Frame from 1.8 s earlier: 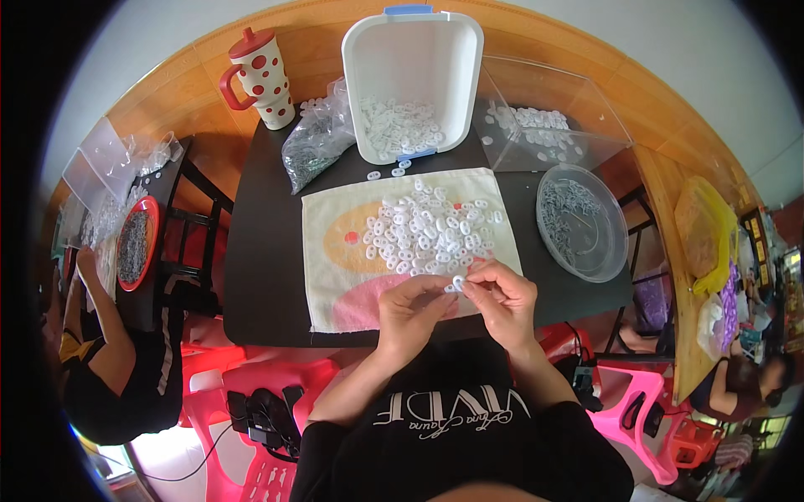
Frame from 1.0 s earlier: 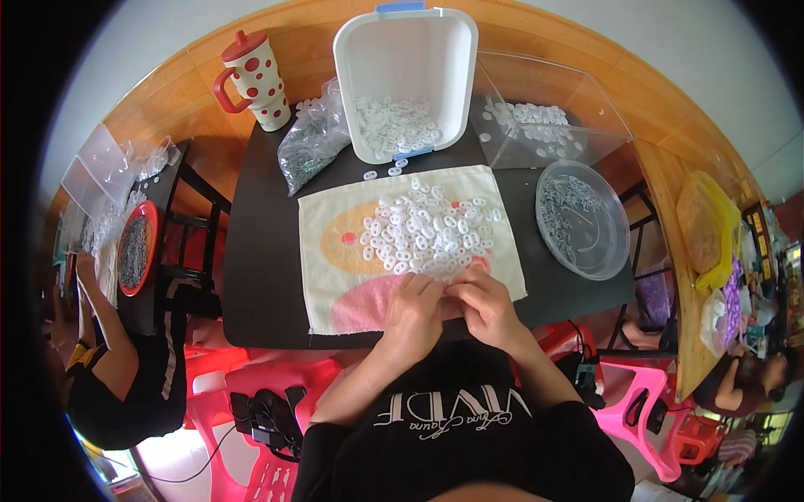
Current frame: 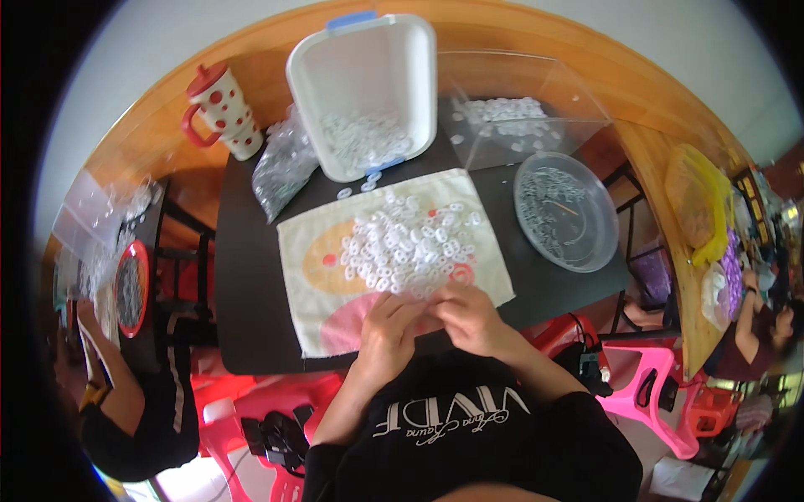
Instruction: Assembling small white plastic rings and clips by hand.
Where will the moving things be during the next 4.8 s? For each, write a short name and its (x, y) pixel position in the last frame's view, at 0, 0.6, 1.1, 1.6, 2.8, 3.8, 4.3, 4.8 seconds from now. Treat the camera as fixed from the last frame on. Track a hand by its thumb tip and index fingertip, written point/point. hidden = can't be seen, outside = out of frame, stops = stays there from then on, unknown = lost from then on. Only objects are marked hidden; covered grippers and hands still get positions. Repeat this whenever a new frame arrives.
white oval plastic ring: hidden hidden hidden (432, 303) (535, 79) hidden hidden hidden
left hand: (413, 315)/(422, 306) (408, 331)/(420, 316) (413, 329)/(421, 322) (426, 316)/(427, 293) (424, 322)/(421, 307) (394, 314)/(392, 297) (406, 308)/(408, 302) (414, 312)/(416, 305)
right hand: (440, 317)/(440, 315) (436, 337)/(439, 329) (437, 334)/(439, 327) (438, 303)/(441, 300) (551, 102)/(548, 103) (414, 265)/(401, 261) (432, 277)/(427, 274) (453, 279)/(449, 274)

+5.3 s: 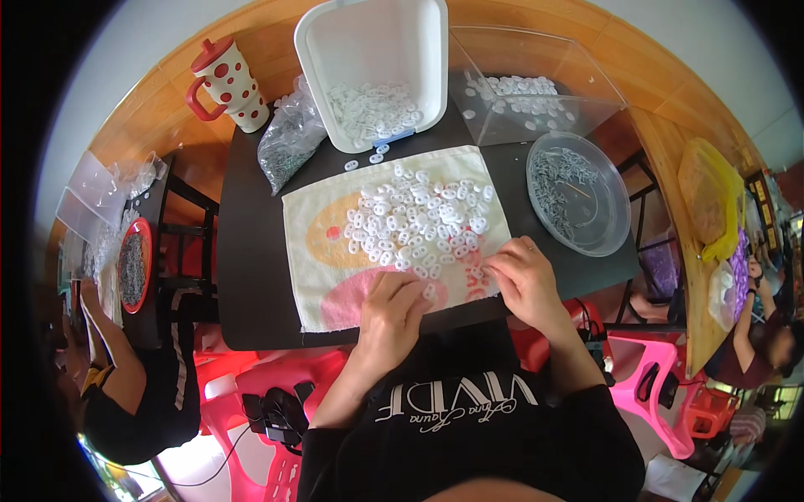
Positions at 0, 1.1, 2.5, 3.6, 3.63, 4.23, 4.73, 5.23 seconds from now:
thin metal wire spring: hidden hidden hidden (488, 265) (471, 268) (444, 279) stops
left hand: (422, 303)/(429, 286) (438, 289)/(442, 288) (440, 293)/(442, 287) (432, 284)/(437, 272) stops
right hand: (494, 272)/(489, 266) (569, 206)/(568, 201) (582, 209)/(578, 205) (508, 253)/(509, 247) (491, 264)/(491, 258) (456, 276)/(453, 275) (449, 277)/(454, 276) (456, 275)/(462, 272)

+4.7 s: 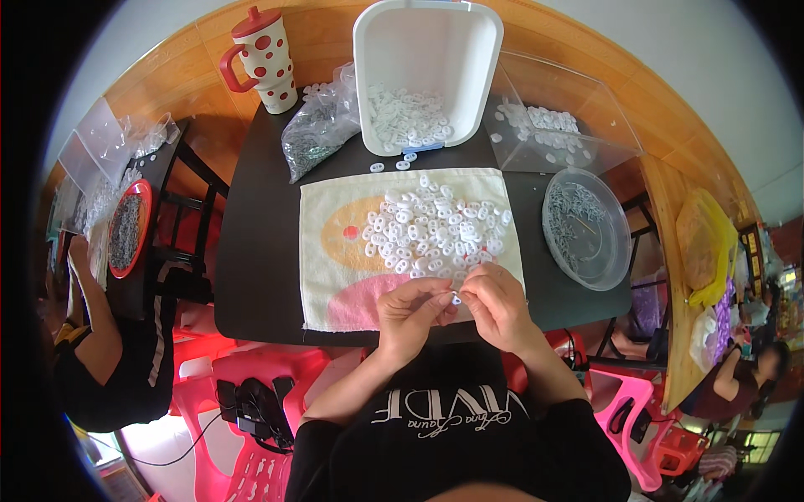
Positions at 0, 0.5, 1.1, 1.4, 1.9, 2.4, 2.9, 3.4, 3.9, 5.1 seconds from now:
small white plastic clip: (456, 300) (457, 299) (459, 291) (458, 292) (458, 294) (413, 269) (425, 281) (454, 297) hidden hidden
white oval plastic ring: hidden hidden hidden hidden hidden (440, 298) (449, 289) (459, 279) (458, 284) hidden
left hand: (443, 296)/(447, 284) (445, 296)/(448, 283) (450, 294)/(456, 281) (450, 292)/(458, 286) (449, 294)/(458, 289) (402, 274)/(406, 260) (416, 288)/(419, 272) (445, 301)/(451, 279) unknown
right hand: (462, 292)/(467, 291) (468, 290)/(474, 289) (468, 291)/(465, 285) (473, 288)/(471, 282) (468, 287)/(463, 282) (459, 300)/(457, 294) (453, 308)/(455, 304) (467, 279)/(463, 273) (466, 283)/(464, 280) (460, 306)/(452, 300)

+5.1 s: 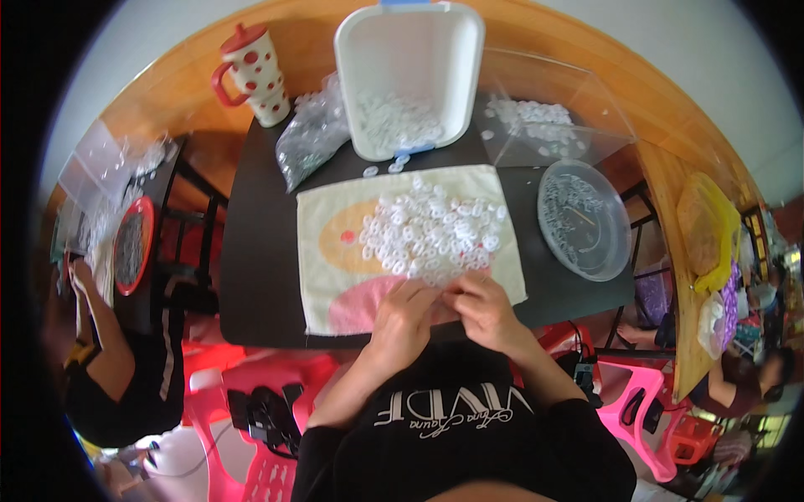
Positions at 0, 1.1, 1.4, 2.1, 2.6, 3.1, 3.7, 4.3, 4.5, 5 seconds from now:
small white plastic piece: hidden hidden hidden hidden hidden hidden (426, 291) (427, 295) (434, 299) (440, 300)
left hand: (429, 306)/(440, 293) (423, 318)/(432, 311) (426, 309)/(432, 296) (438, 315)/(441, 301) (437, 315)/(440, 302) (427, 310)/(434, 296) (416, 292)/(419, 282) (412, 302)/(419, 290) (421, 308)/(429, 295) (442, 308)/(448, 293)
right hand: (459, 305)/(450, 300) (451, 325)/(451, 320) (474, 286)/(473, 288) (444, 248)/(431, 240) (446, 257)/(439, 251) (441, 248)/(435, 242) (484, 283)/(481, 275) (573, 228)/(571, 220) (569, 233)/(562, 225) (572, 226)/(573, 225)

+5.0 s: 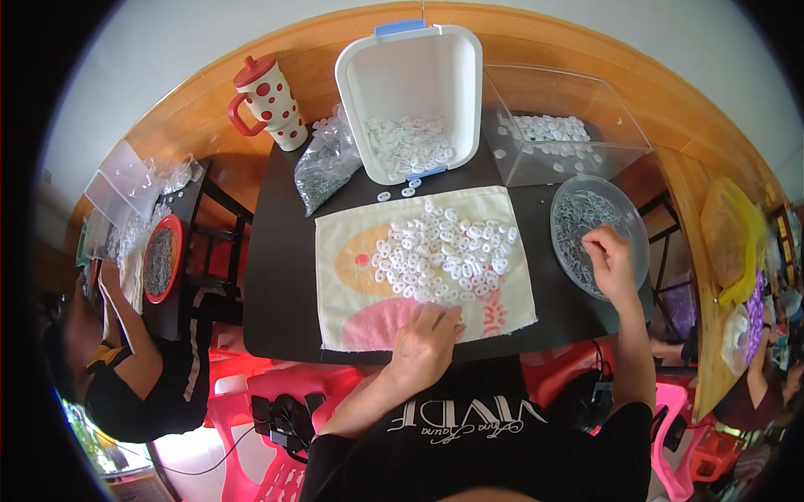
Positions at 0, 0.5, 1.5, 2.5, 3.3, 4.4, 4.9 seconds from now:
small white plastic clip: hidden hidden (397, 275) (450, 296) (453, 309) (452, 312) (442, 306)
thin metal wire spring: hidden hidden (592, 231) (457, 296) (453, 304) (452, 307) hidden
left hand: (454, 327)/(459, 312) (386, 271)/(393, 252) (390, 271)/(392, 270) (442, 302)/(446, 286) (444, 313)/(450, 298) (445, 317)/(449, 305) (438, 315)/(442, 299)
right hand: (590, 244)/(590, 243) (584, 253)/(583, 243) (591, 252)/(591, 250) (463, 298)/(462, 295) (462, 310)/(465, 309) (462, 307)/(458, 304) (496, 292)/(495, 284)

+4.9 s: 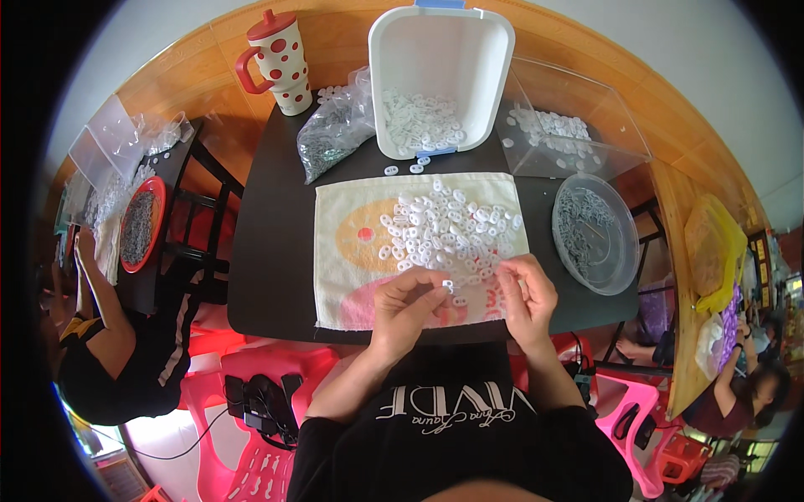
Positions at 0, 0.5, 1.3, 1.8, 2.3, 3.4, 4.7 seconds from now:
small white plastic clip: (447, 286) (439, 287) (453, 289) (452, 290) (455, 297) (455, 303) hidden
white oval plastic ring: (459, 301) (457, 301) (470, 281) (463, 287) (458, 297) (457, 303) hidden
left hand: (442, 295)/(448, 279) (432, 295)/(438, 277) (449, 297)/(455, 280) (450, 300)/(455, 280) (450, 302)/(454, 283) (452, 313)/(459, 282) (444, 308)/(456, 291)
right hand: (502, 275)/(502, 267) (468, 304)/(463, 297) (475, 284)/(476, 276) (471, 289)/(470, 280) (467, 296)/(461, 291) (468, 298)/(462, 294) (476, 306)/(457, 298)

